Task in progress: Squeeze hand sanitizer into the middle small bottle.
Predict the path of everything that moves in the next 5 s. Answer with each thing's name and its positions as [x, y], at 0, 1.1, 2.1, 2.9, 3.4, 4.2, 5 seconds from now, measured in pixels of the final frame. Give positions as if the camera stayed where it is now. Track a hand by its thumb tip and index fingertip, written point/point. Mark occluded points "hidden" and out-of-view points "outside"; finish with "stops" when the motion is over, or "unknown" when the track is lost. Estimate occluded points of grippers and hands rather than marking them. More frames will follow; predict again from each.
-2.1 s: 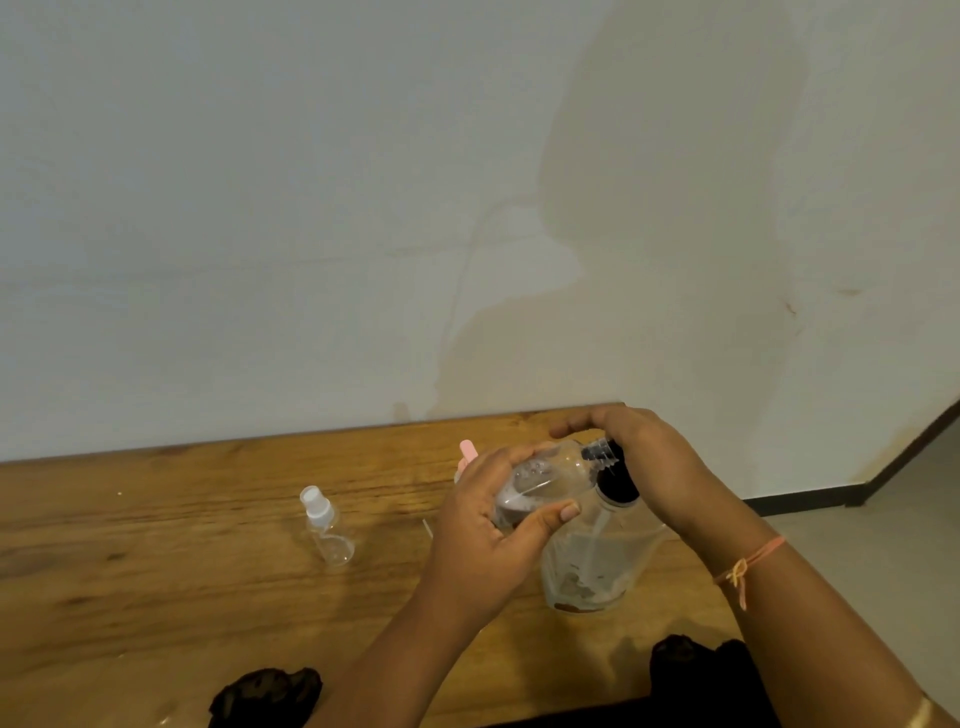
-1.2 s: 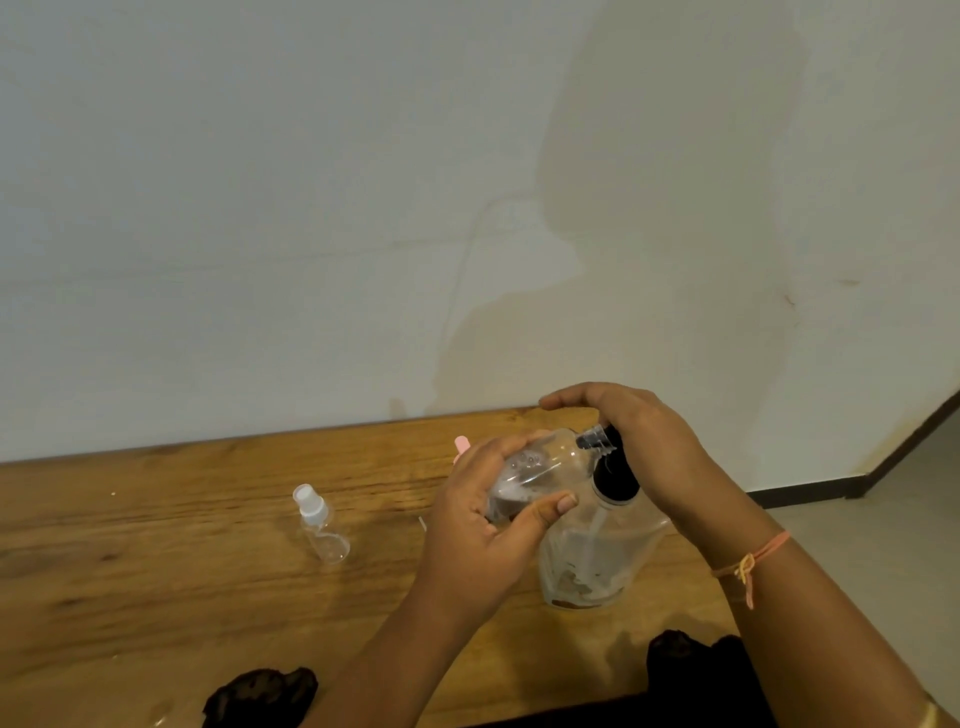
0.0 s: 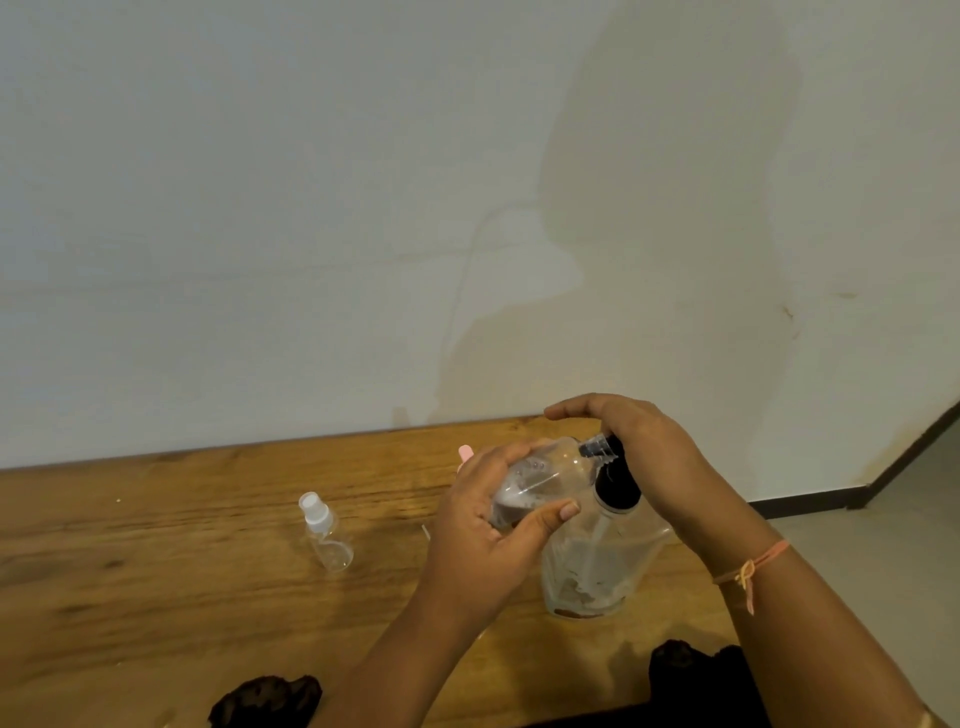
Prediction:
right hand: [588, 407]/[542, 415] [573, 414]/[530, 421] [574, 436]/[542, 437] [582, 415]/[541, 409] [591, 393]/[544, 402] [582, 433]/[541, 424] [582, 425]/[542, 407]

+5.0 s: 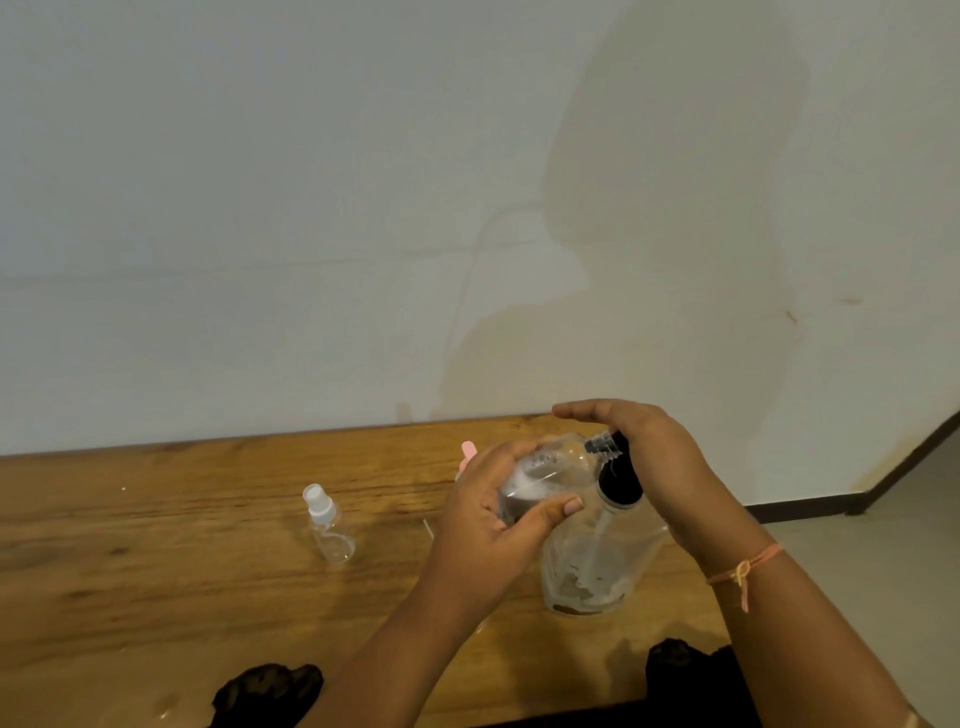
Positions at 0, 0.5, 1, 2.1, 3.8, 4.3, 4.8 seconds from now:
right hand: [585, 424]/[546, 406] [588, 436]/[545, 433] [574, 430]/[545, 431] [579, 433]/[539, 425] unknown

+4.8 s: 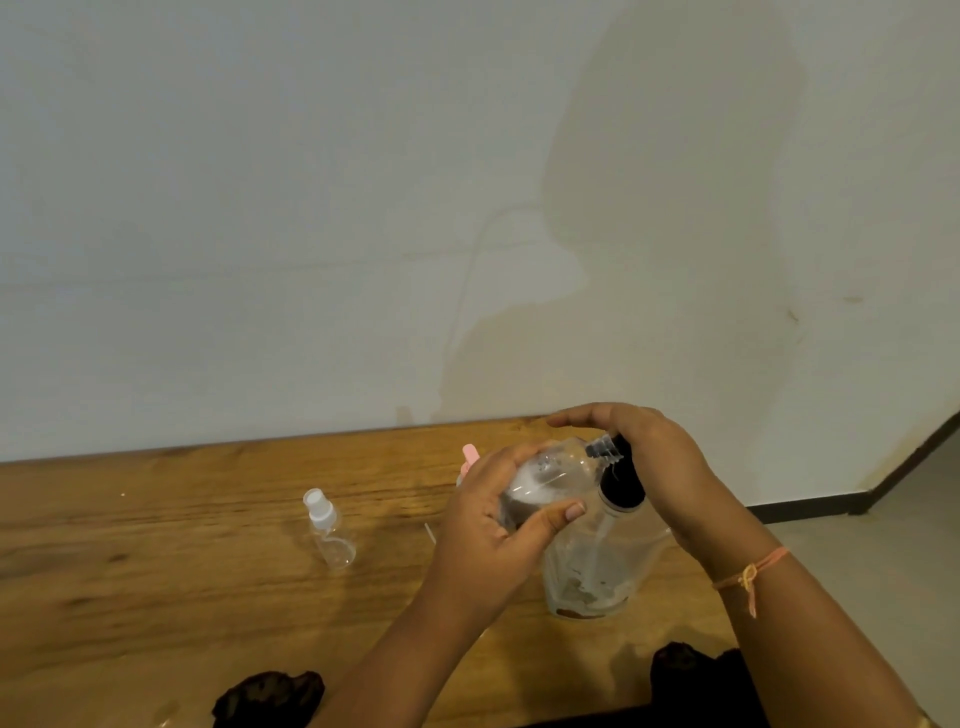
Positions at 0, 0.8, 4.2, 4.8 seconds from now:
right hand: [570, 424]/[550, 428] [575, 433]/[550, 438] [604, 413]/[540, 412] [591, 413]/[541, 422]

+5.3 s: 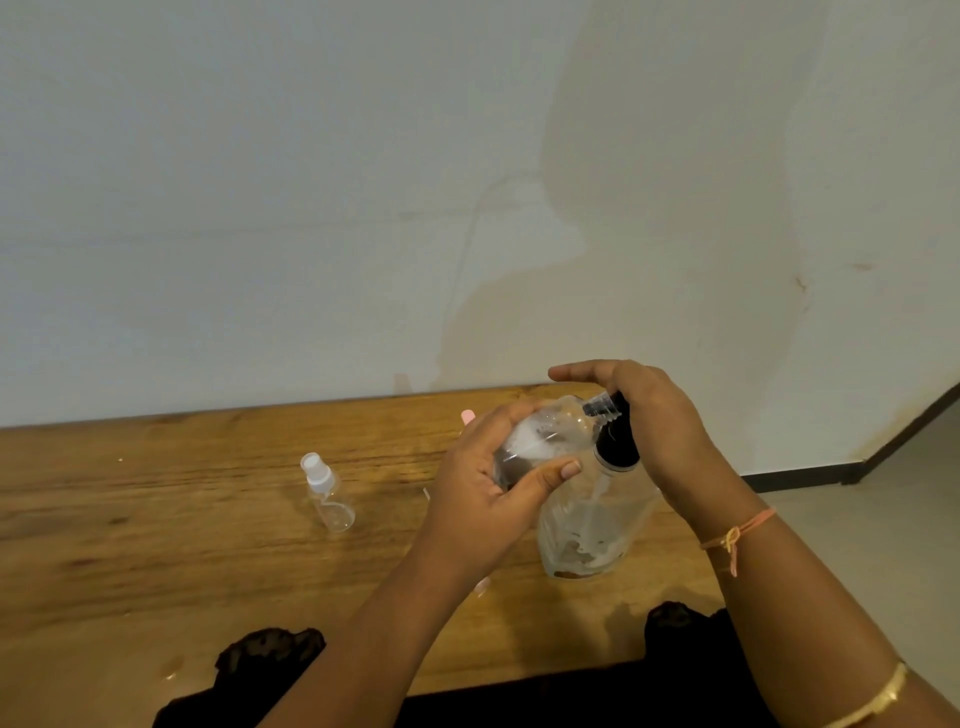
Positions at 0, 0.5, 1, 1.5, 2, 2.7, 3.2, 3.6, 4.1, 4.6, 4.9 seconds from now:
right hand: [610, 383]/[546, 361] [605, 364]/[539, 366] [593, 382]/[541, 376] [590, 383]/[545, 376] [607, 370]/[547, 394] [609, 364]/[540, 360] [615, 366]/[551, 370] [617, 372]/[552, 378] [607, 362]/[553, 378] [605, 357]/[550, 369] [608, 358]/[552, 363]

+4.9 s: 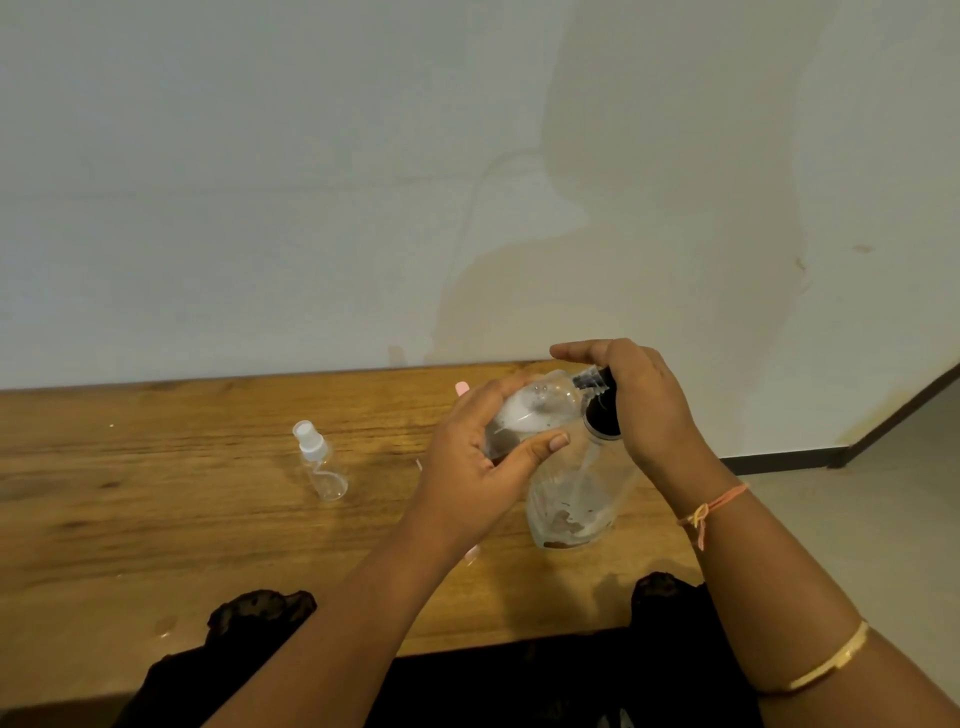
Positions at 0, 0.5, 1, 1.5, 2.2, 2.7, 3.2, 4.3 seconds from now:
right hand: [605, 331]/[548, 337] [604, 353]/[548, 351] [618, 338]/[551, 350] [613, 349]/[547, 359] [610, 345]/[543, 348] [603, 363]/[544, 357] [602, 374]/[556, 353] [607, 343]/[553, 341]

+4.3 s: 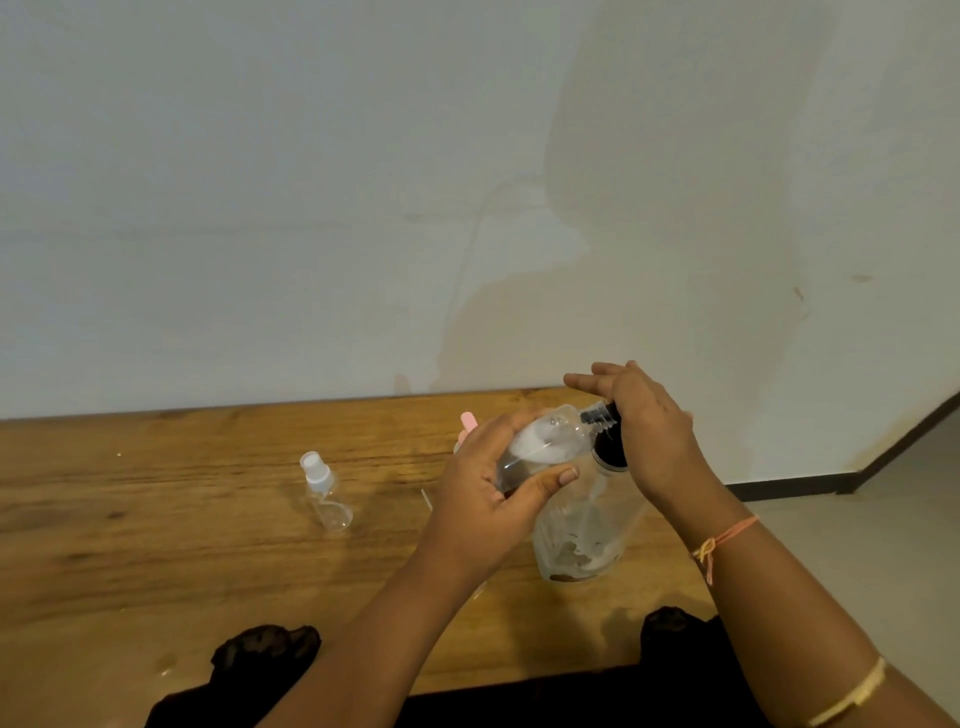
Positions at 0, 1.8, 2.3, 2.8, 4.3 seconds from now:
right hand: [610, 376]/[556, 373] [606, 397]/[559, 375] [610, 410]/[567, 377] [616, 389]/[556, 376] [609, 371]/[560, 374]

